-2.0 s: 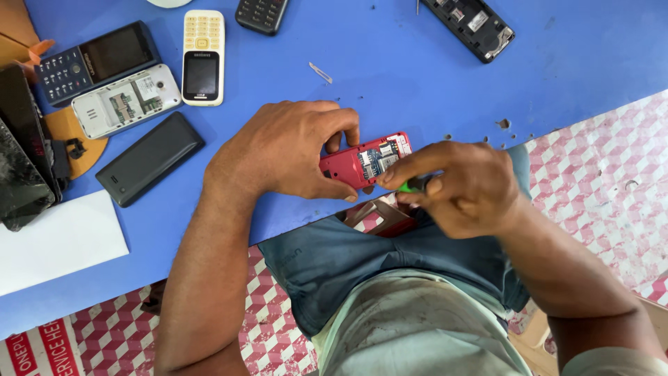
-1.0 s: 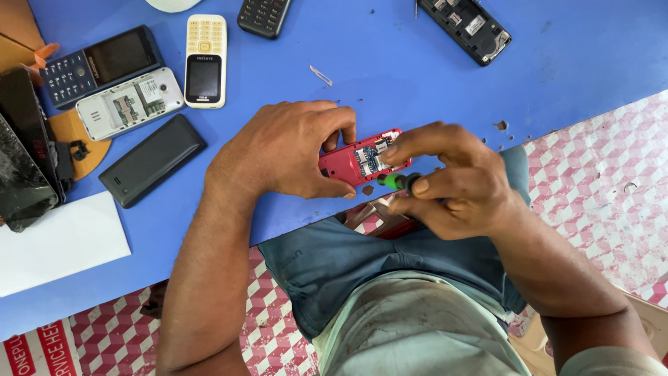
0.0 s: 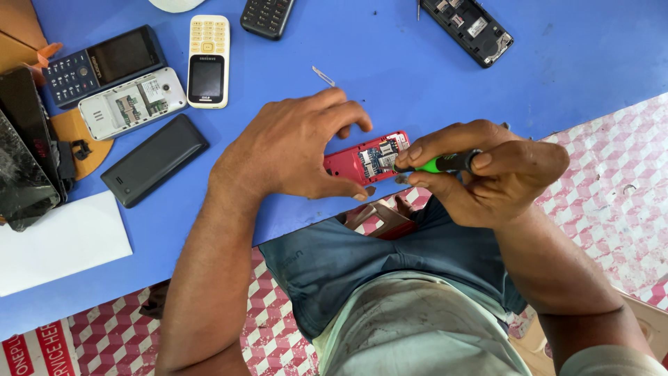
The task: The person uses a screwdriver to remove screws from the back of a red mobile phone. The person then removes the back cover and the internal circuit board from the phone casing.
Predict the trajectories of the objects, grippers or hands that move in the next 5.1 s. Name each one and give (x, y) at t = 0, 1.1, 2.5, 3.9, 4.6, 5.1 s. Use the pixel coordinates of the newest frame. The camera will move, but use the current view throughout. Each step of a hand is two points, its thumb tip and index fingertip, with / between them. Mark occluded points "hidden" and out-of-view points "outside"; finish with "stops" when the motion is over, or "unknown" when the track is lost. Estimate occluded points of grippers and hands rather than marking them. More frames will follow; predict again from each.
red mobile phone: (365, 161) (374, 165) (392, 162) stops
green and black screwdriver: (431, 165) (434, 139) (386, 132) (363, 125) (350, 124) (357, 127)
left hand: (359, 198)/(357, 136) (352, 196)/(345, 142) (383, 193)/(376, 117) (354, 201)/(374, 63) (356, 201)/(368, 67) (356, 198)/(352, 126)
right hand: (416, 178)/(469, 150) (422, 145)/(479, 117) (385, 144)/(418, 109) (355, 131)/(381, 94) (357, 133)/(367, 96) (354, 144)/(374, 109)

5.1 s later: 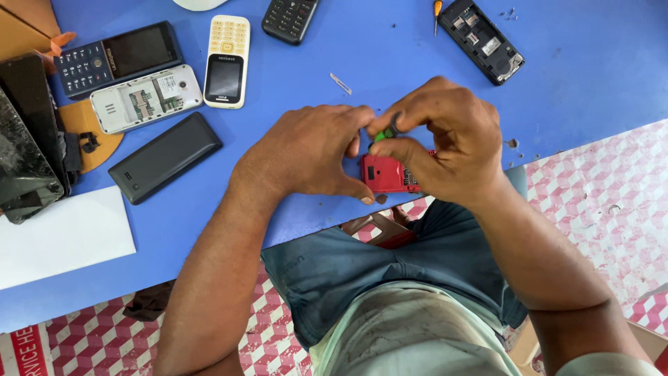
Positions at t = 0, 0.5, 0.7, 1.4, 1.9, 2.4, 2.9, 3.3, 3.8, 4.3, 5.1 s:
green and black screwdriver: (383, 135) (382, 140) (384, 133) (381, 135) (384, 135) (383, 145) (382, 146) (395, 131) (415, 124) (419, 138) (386, 181)
left hand: (367, 204)/(366, 133) (368, 207)/(359, 151) (367, 207)/(359, 152) (370, 211)/(368, 144) (369, 210)/(360, 154) (369, 211)/(358, 156) (371, 210)/(359, 154) (370, 211)/(360, 156) (374, 208)/(366, 152) (356, 131)/(359, 121) (365, 170)/(367, 158)
right hand: (377, 151)/(404, 118) (376, 160)/(402, 118) (379, 146)/(406, 111) (382, 152)/(404, 112) (381, 153)/(408, 117) (386, 160)/(402, 127) (380, 158)/(397, 127) (388, 145)/(425, 110) (407, 131)/(463, 92) (412, 150)/(473, 105) (378, 192)/(402, 168)

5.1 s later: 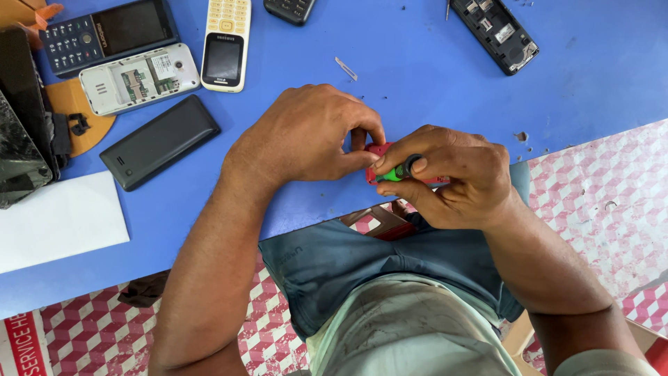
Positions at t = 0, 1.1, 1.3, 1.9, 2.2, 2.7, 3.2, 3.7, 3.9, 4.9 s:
green and black screwdriver: (395, 173) (381, 175) (377, 184) (382, 178) (383, 180) (382, 175) (385, 178) (386, 177) (388, 176) (382, 186)
right hand: (385, 185)/(414, 160) (377, 183)/(400, 166) (389, 199)/(407, 175) (371, 182)/(398, 165) (372, 191)/(403, 168) (372, 182)/(399, 159) (382, 182)/(415, 161) (393, 188)/(412, 167) (382, 184)/(414, 156) (395, 195)/(418, 179)

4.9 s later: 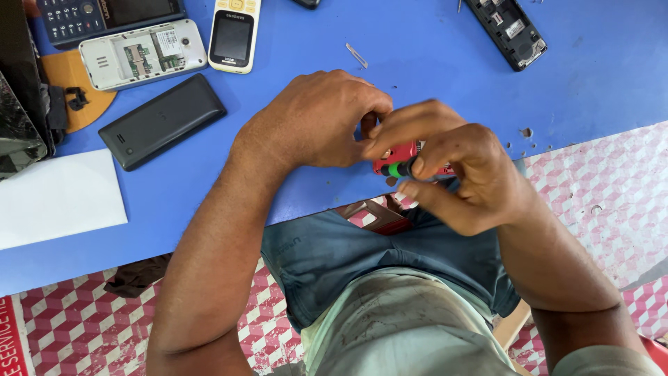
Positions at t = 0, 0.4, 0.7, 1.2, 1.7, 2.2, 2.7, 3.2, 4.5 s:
red mobile phone: (417, 155) (417, 153) (418, 153) (418, 153) (421, 157) (421, 150) outside outside outside
green and black screwdriver: (396, 169) (395, 164) (398, 164) (437, 129) (554, 60) (517, 47) stops
small metal blade: (357, 55) (357, 55) (357, 55) (357, 55) (357, 55) (357, 55) (357, 55) (357, 55) (445, 161)
left hand: (374, 151)/(376, 135) (376, 154)/(375, 136) (375, 157)/(379, 134) (378, 152)/(378, 132) (388, 118)/(384, 109) (379, 173)/(387, 119) outside outside outside
right hand: (404, 181)/(430, 164) (396, 185)/(426, 161) (394, 189)/(432, 162) (432, 139)/(487, 103) (548, 53)/outside (477, 108)/(504, 58) (456, 84)/(490, 33) (411, 60)/(409, 52) (443, 190)/(453, 164)

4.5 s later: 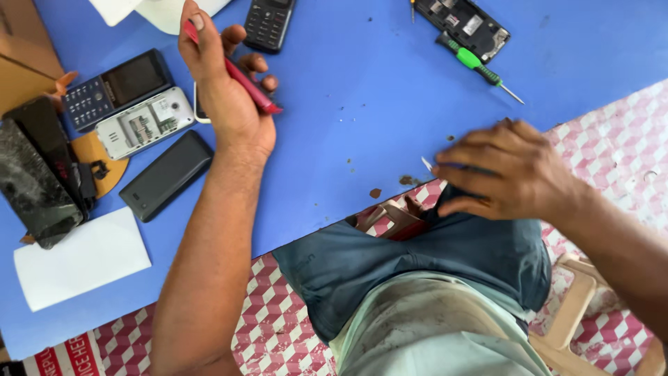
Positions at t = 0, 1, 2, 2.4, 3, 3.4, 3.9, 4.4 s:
red mobile phone: (235, 71) outside (215, 1) (217, 5) (201, 1) (208, 1) outside (253, 4)
small metal blade: (429, 165) outside hidden hidden hidden hidden outside hidden
left hand: (197, 25)/(195, 2) outside outside outside outside outside outside (312, 20)/outside
right hand: (438, 193)/(438, 166) outside (296, 2)/outside (298, 6)/outside (277, 4)/outside outside outside (294, 6)/outside

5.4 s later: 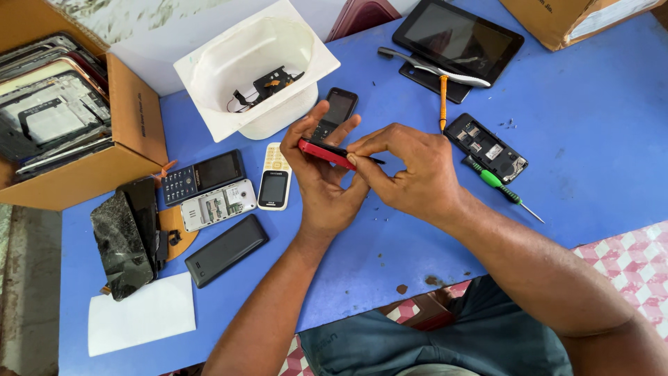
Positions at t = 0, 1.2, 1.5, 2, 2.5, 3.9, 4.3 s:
red mobile phone: (334, 158) (339, 154) (334, 151) (326, 152) (327, 148) (313, 153) (314, 157)
small metal blade: hidden (376, 122) (368, 138) hidden hidden (342, 151) (345, 162)
black phone front cover: (340, 151) (342, 145) (338, 141) (341, 124) (390, 90) (384, 107) (384, 107)
left hand: (375, 166)/(311, 119) (368, 157)/(311, 109) (354, 157)/(305, 99) (330, 157)/(297, 94) (321, 151)/(313, 95) (264, 146)/(289, 102) (263, 147)/(296, 105)
right hand: (355, 158)/(364, 152) (384, 123)/(396, 108) (377, 129)/(370, 123) (379, 139)/(374, 122) (435, 88)/(431, 82) (354, 155)/(362, 139) (358, 150)/(360, 143)

